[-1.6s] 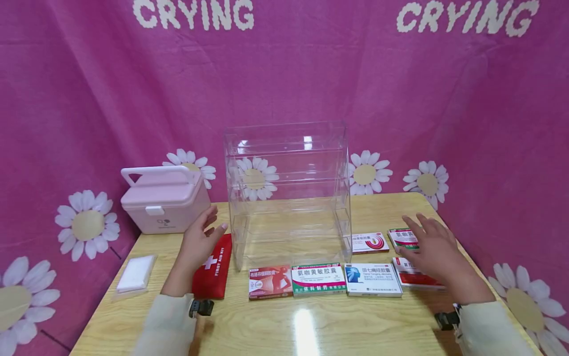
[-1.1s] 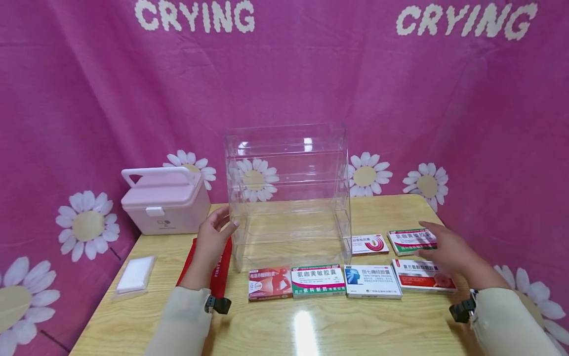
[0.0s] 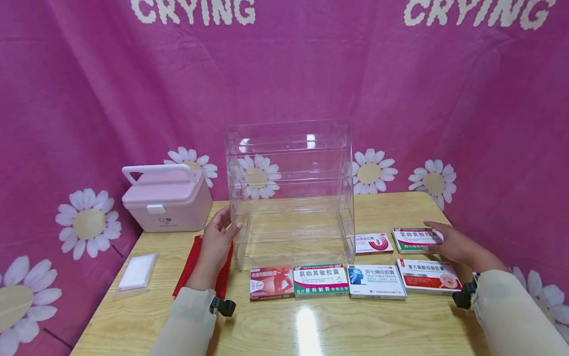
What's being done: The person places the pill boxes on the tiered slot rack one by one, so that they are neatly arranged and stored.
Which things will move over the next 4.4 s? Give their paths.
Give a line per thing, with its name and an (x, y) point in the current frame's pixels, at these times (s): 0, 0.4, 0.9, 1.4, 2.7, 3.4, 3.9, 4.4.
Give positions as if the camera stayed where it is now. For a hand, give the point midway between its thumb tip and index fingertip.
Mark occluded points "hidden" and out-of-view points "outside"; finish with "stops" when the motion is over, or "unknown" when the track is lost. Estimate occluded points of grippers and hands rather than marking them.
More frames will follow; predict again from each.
white, green and magenta pill box: (419, 240) (424, 240) (425, 237) (417, 200) (311, 123) (284, 129) (263, 135) (260, 134)
right hand: (422, 234) (433, 233) (443, 231) (436, 202) (336, 115) (310, 116) (291, 125) (289, 125)

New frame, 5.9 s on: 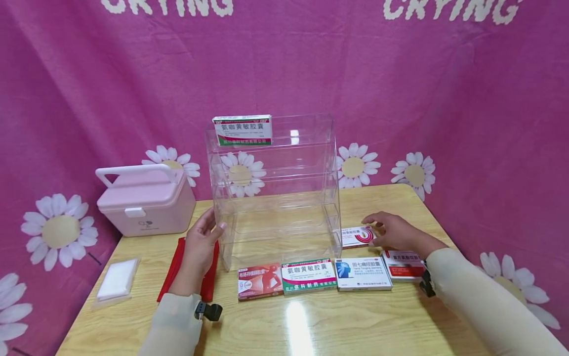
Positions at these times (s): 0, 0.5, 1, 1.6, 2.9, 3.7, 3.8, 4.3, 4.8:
white pill box with red rings: (358, 236) (358, 235) (362, 236) (377, 217) (331, 105) (302, 122) (302, 122) (301, 129) (301, 129)
right hand: (364, 230) (364, 229) (372, 229) (391, 209) (351, 99) (321, 109) (320, 110) (324, 117) (346, 137)

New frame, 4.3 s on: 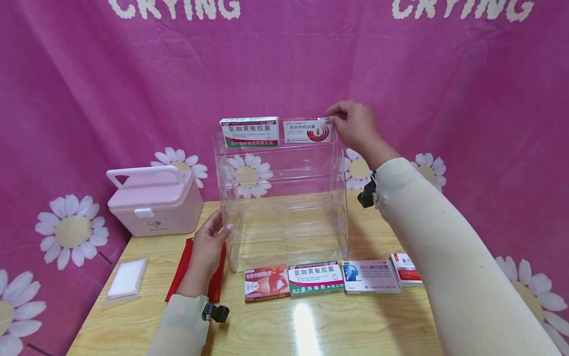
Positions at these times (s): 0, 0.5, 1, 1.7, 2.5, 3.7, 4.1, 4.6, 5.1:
white and red-orange pill box: (407, 269) (407, 269) (407, 269) (422, 271) (432, 255) (371, 186) (316, 160) (280, 151) (262, 156)
right hand: (331, 118) (354, 139) (408, 240) (427, 264) (437, 249) (393, 189) (341, 162) (301, 147) (284, 150)

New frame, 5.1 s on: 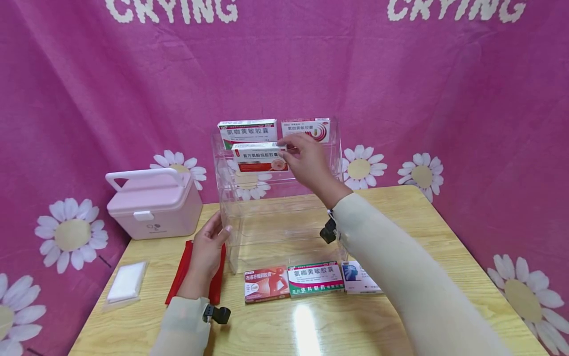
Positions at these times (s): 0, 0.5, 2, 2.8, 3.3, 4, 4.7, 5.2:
white and red-orange pill box: (260, 157) (250, 159) (248, 166) stops
white and blue pill box: (359, 278) (359, 278) (359, 278) (371, 275) (370, 277) (373, 276) (375, 250) (344, 191)
right hand: (282, 151) (273, 152) (353, 239) (382, 269) (380, 272) (385, 264) (396, 238) (369, 184)

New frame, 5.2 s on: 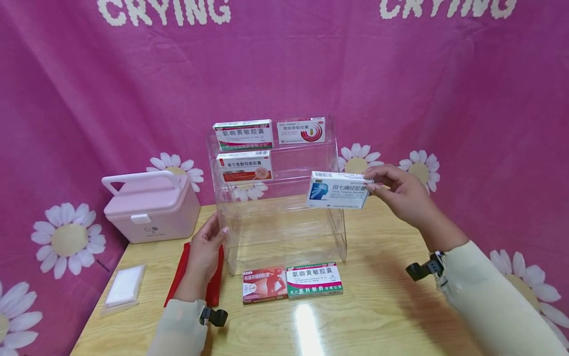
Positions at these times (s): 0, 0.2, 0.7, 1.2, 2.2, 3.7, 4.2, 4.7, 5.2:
white and blue pill box: (339, 190) (322, 166) (304, 139) (303, 148) (298, 159) stops
right hand: (364, 182) (352, 159) (332, 134) (327, 139) (321, 150) (336, 274) (335, 279) stops

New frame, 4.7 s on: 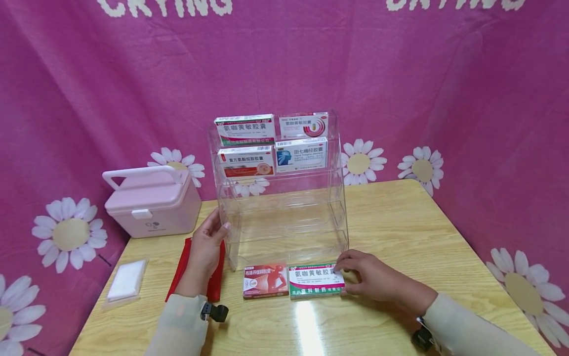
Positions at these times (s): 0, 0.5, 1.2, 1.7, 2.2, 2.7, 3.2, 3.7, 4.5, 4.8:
white, green and magenta pill box: (317, 281) (319, 285) (321, 283) (312, 261) (280, 197) (262, 187) (252, 194) stops
right hand: (337, 277) (336, 277) (340, 273) (335, 251) (309, 193) (285, 178) (275, 183) (273, 186) (276, 187) (284, 220)

